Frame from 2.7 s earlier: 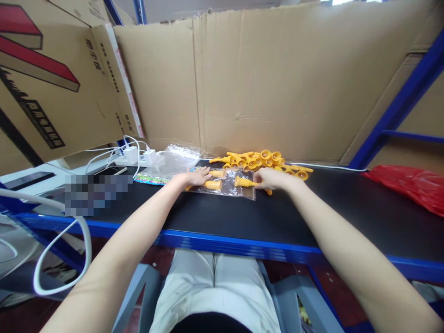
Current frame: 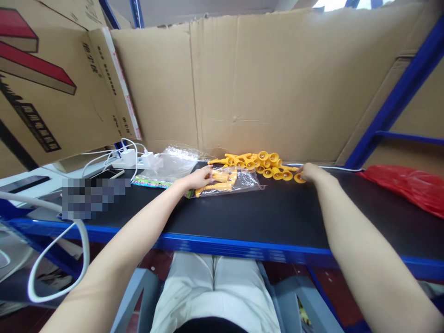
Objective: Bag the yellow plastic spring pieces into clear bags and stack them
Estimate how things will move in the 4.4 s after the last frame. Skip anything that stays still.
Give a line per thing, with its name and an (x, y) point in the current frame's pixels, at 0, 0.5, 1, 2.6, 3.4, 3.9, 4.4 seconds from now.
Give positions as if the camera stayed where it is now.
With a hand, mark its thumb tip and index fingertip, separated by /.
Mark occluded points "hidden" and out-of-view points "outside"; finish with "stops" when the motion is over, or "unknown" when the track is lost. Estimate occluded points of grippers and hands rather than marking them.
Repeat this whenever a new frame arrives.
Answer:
yellow plastic spring piece: hidden (300, 175) (256, 173) (230, 184) hidden hidden hidden
yellow plastic spring piece: hidden hidden hidden (288, 176) (282, 175) (278, 174) (271, 173)
left hand: (216, 181)/(213, 181) (215, 181)/(213, 180) (218, 182)/(213, 181) (211, 171)/(212, 161) stops

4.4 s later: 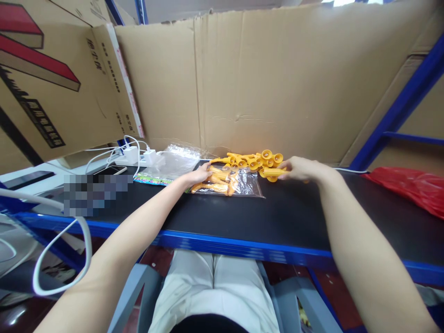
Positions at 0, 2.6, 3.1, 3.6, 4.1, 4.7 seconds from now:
clear plastic bag with colorful header: (224, 182) (225, 183) (228, 190) (226, 195) stops
yellow plastic spring piece: (273, 172) (235, 184) hidden hidden hidden hidden
left hand: (212, 172)/(213, 162) (217, 169)/(217, 171) (216, 175)/(210, 176) (220, 177)/(212, 182) (218, 165)/(217, 172) (215, 171)/(212, 171)
right hand: (280, 177)/(279, 173) (247, 172)/(249, 179) (254, 169)/(265, 176) (252, 175)/(255, 176) (247, 166)/(246, 169) (247, 172)/(246, 174)

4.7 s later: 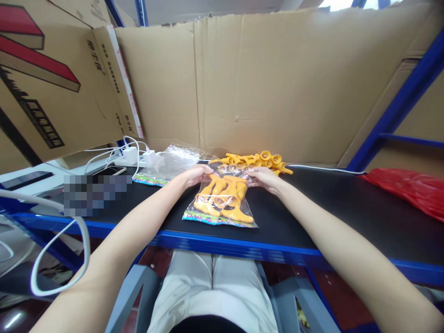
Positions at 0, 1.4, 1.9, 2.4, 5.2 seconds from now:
clear plastic bag with colorful header: (222, 196) (220, 197) (216, 196) (217, 196) (344, 177)
left hand: (214, 172)/(211, 171) (208, 174)/(206, 174) (202, 175)/(206, 177) (206, 169)/(211, 174) (198, 165)/(201, 163)
right hand: (246, 173)/(245, 175) (248, 179)/(245, 178) (249, 175)/(247, 182) (244, 170)/(248, 174) (322, 174)/(343, 174)

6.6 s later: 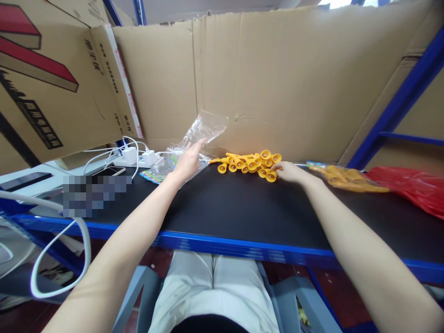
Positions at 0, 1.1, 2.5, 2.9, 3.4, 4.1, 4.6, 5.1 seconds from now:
clear plastic bag with colorful header: (194, 143) (186, 160) hidden (196, 171) (196, 170) (203, 174) (207, 174) (211, 176)
yellow plastic spring piece: (272, 175) (289, 180) (244, 182) (248, 178) (239, 179) (227, 182) (229, 183) (232, 180)
left hand: (196, 156)/(208, 140) (192, 177)/(199, 172) unknown
right hand: (278, 173)/(271, 172) (277, 174)/(280, 176) (250, 184)/(251, 181) (259, 184)/(263, 183) (248, 185)/(249, 181) (238, 183)/(234, 182) (241, 191)/(236, 180) (243, 184)/(240, 181)

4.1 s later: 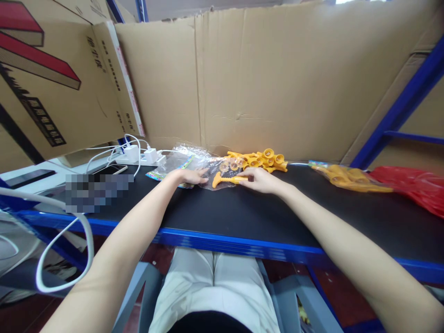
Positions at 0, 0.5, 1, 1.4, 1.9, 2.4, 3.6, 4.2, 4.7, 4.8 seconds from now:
clear plastic bag with colorful header: (205, 172) (208, 173) (212, 174) (215, 176) (217, 177) (221, 177) (238, 176) (232, 178) (215, 175) (215, 175)
yellow plastic spring piece: (228, 180) (230, 182) (233, 179) (230, 182) (236, 183) (236, 180) (218, 173) (210, 176) (202, 177) (202, 177)
left hand: (208, 181)/(209, 169) (186, 170)/(184, 162) (190, 171)/(194, 167) (207, 162)/(211, 159) (230, 186)/(232, 188) (232, 176)/(239, 178) (206, 171)/(214, 162) (210, 169)/(215, 162) (195, 168)/(200, 169) (195, 167)/(198, 170)
right hand: (239, 182)/(236, 180) (243, 189)/(237, 179) (244, 183)/(242, 180) (242, 186)/(236, 180) (243, 193)/(238, 182) (238, 189)/(234, 181) (237, 184)/(231, 174) (237, 185)/(229, 174) (265, 166)/(264, 167) (265, 169)/(264, 171)

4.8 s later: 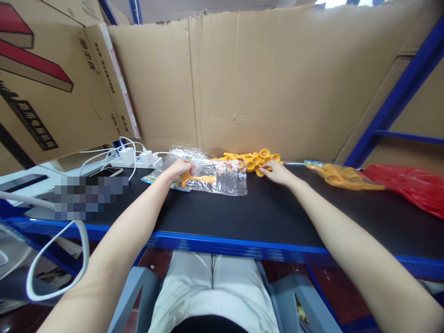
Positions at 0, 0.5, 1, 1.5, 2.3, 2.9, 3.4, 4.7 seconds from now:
clear plastic bag with colorful header: (212, 177) (211, 176) (211, 176) (211, 176) (212, 170) (217, 178) (222, 188) (222, 189)
yellow plastic spring piece: (199, 179) (199, 177) (199, 177) (200, 177) (197, 172) (201, 177) (206, 187) (206, 190)
yellow plastic spring piece: (262, 170) (276, 163) (282, 166) (296, 152) (248, 163) (234, 166) (222, 183) (215, 179)
left hand: (192, 169)/(195, 171) (191, 169)/(196, 168) (191, 169)/(197, 167) (190, 170)/(197, 167) (190, 166)/(196, 162) (196, 168)/(203, 163) (203, 177)/(209, 170) (205, 176)/(207, 173)
right hand: (261, 169)/(260, 171) (271, 174)/(273, 171) (286, 174)/(290, 172) (289, 148)/(298, 147) (258, 161)/(261, 156) (244, 168)/(242, 166) (237, 189)/(231, 185) (229, 186)/(225, 179)

